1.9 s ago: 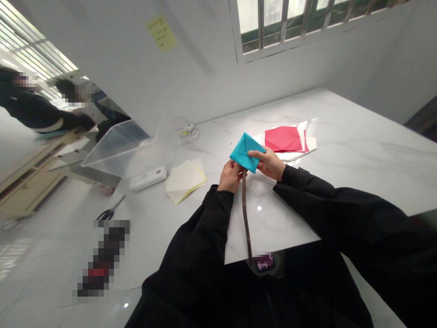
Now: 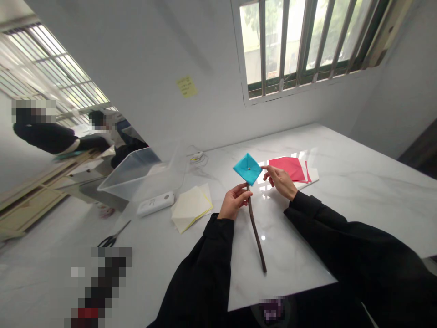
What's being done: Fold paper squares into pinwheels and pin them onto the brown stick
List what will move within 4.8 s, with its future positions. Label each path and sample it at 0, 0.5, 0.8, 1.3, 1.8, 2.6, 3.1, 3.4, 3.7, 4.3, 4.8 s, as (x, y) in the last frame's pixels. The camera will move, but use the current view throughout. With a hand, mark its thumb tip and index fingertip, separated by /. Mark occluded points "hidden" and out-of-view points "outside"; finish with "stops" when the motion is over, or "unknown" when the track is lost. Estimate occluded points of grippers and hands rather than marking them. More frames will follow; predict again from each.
blue paper square: (248, 169) (249, 171) (250, 173) (250, 171) (245, 170) (251, 174) (252, 173) (264, 180) (260, 176) (248, 173) (249, 173)
brown stick: (254, 226) (254, 230) (252, 231) (252, 231) (254, 225) (251, 231) (252, 232) (243, 231) (240, 232) (260, 230) (260, 232)
small pin: (249, 169) (251, 171) (252, 173) (252, 171) (247, 170) (252, 173) (253, 173) (257, 175) (261, 176) (248, 172) (250, 173)
left hand: (253, 192)/(250, 185) (254, 193)/(253, 189) (254, 193)/(253, 189) (253, 193)/(252, 189) (251, 190)/(248, 186) (253, 193)/(251, 189) (254, 194)/(253, 190) (258, 200)/(255, 196) (255, 196)/(252, 193) (254, 194)/(251, 192) (255, 195)/(250, 187)
right hand: (268, 166)/(261, 174) (267, 167)/(264, 161) (269, 166)/(270, 185) (270, 165)/(273, 183) (266, 168)/(262, 187) (272, 164)/(277, 182) (269, 166)/(268, 157) (271, 165)/(271, 151) (270, 166)/(274, 180) (268, 169)/(268, 160) (268, 168)/(272, 184)

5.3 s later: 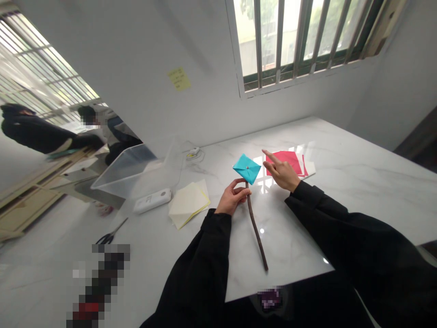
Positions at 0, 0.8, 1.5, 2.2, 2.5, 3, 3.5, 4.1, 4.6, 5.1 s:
blue paper square: (247, 169) (244, 166) (236, 166) (230, 175) (232, 177) (233, 179) (236, 179) (240, 175) (241, 177) (240, 179)
brown stick: (255, 226) (253, 222) (258, 213) (268, 221) (265, 224) (269, 226) (264, 235) (268, 227) stops
small pin: (248, 168) (244, 166) (236, 166) (230, 175) (232, 177) (233, 179) (236, 179) (241, 175) (241, 177) (243, 179)
left hand: (252, 190)/(247, 182) (249, 187)/(244, 180) (245, 184)/(240, 180) (229, 179)/(229, 177) (231, 178)/(230, 179) (232, 177)/(234, 179) (235, 177)/(235, 181) (232, 177)/(231, 177) (242, 182)/(239, 177) (243, 184)/(241, 178)
right hand: (264, 162)/(262, 159) (259, 165)/(260, 182) (248, 205)/(250, 211) (258, 215)/(263, 221) (251, 206)/(249, 211) (241, 180)/(241, 181) (243, 182)/(243, 182) (246, 175)/(250, 177) (247, 177)/(249, 174) (243, 182)/(243, 179)

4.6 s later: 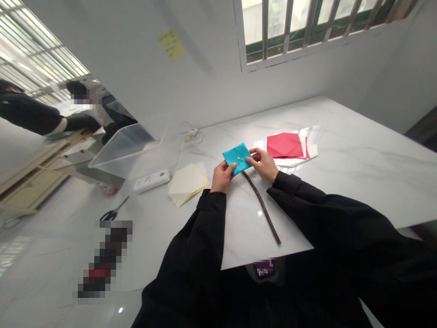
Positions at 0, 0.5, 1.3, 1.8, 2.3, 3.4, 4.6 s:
small pin: (238, 159) (241, 161) (242, 162) (245, 157) (252, 162) hidden hidden
left hand: (239, 163)/(237, 158) (241, 165)/(239, 160) (242, 164)/(240, 162) (241, 165)/(239, 161) (228, 162)/(227, 159) (228, 158)/(228, 156) (231, 162)/(229, 160)
right hand: (245, 158)/(247, 155) (241, 163)/(241, 160) (242, 164)/(242, 163) (244, 156)/(246, 158) (255, 163)/(253, 164) (242, 161)/(246, 137) (251, 152)/(250, 150)

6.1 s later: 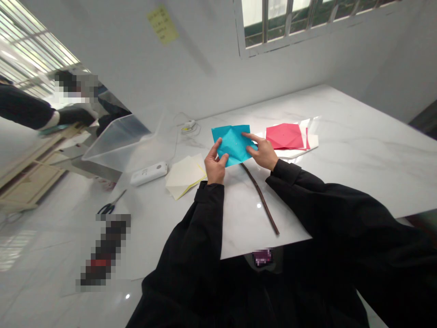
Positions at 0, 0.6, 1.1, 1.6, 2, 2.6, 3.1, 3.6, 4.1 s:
blue paper square: (233, 145) (234, 146) (232, 144) (182, 153) (179, 174) stops
red paper square: (284, 137) (284, 137) (284, 137) (284, 137) (284, 137) (284, 137) (282, 137) (281, 137) (263, 128)
left hand: (230, 154)/(222, 139) (222, 149)/(218, 144) (216, 148)/(206, 139) (166, 148)/(164, 140) (200, 181)/(195, 168) (199, 182)/(199, 170) (203, 167)/(205, 161) (226, 154)/(231, 152) (229, 152)/(232, 151)
right hand: (249, 147)/(242, 134) (249, 139)/(245, 134) (247, 138)/(244, 134) (243, 142)/(239, 143) (240, 153)/(237, 153) (265, 136)/(262, 134) (274, 140)/(283, 131) (279, 138)/(281, 137) (269, 125)/(269, 126)

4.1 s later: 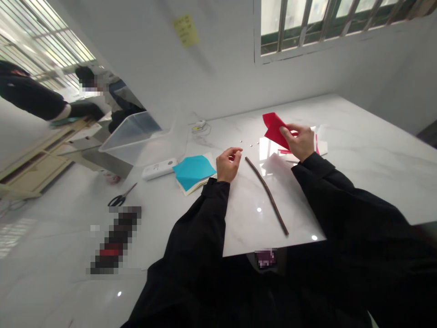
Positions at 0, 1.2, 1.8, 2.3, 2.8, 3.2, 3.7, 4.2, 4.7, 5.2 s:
red paper square: (277, 130) (246, 151) (244, 153) (250, 154) (253, 161) (245, 153) (248, 157) stops
left hand: (241, 152)/(243, 151) (236, 148)/(236, 143) (232, 150)/(229, 147) (227, 141)/(236, 145) (249, 154)/(249, 152) (241, 150)/(238, 147) (246, 154)/(242, 150) (250, 157)/(246, 149) (242, 151)/(242, 151) (245, 156)/(242, 155)
right hand: (282, 128)/(280, 129) (255, 154)/(254, 153) (259, 146)/(257, 148) (260, 152)/(259, 150) (260, 147)/(258, 150) (259, 149)/(256, 149) (255, 156)/(253, 157) (254, 158)/(252, 156) (252, 157)/(251, 156) (250, 158)/(249, 162)

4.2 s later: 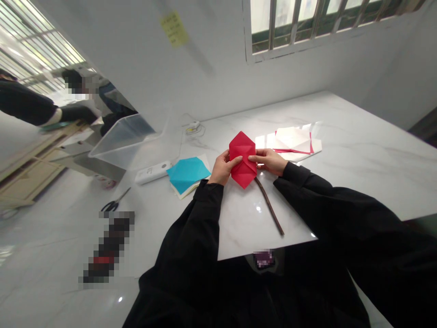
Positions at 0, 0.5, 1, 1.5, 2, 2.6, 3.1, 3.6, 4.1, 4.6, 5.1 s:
red paper square: (242, 159) (243, 161) (244, 165) (244, 165) (246, 164) (256, 151) (255, 149) (253, 149) (250, 153) (240, 147) (234, 146)
left hand: (244, 158)/(240, 150) (235, 152)/(236, 152) (239, 157)/(236, 156) (239, 157)/(236, 157) (241, 158)/(238, 157) (244, 160)/(243, 149) (250, 163)/(248, 162) (249, 161)/(244, 159) (254, 167)/(252, 159) (244, 156)/(240, 154) (238, 153)/(234, 152)
right hand: (248, 159)/(246, 157) (246, 158)/(245, 157) (245, 159)/(243, 163) (243, 160)/(244, 165) (245, 160)/(246, 164) (254, 147)/(253, 150) (253, 149)/(253, 152) (251, 152)/(251, 155) (248, 156)/(251, 160) (250, 150)/(251, 148) (246, 161)/(247, 159)

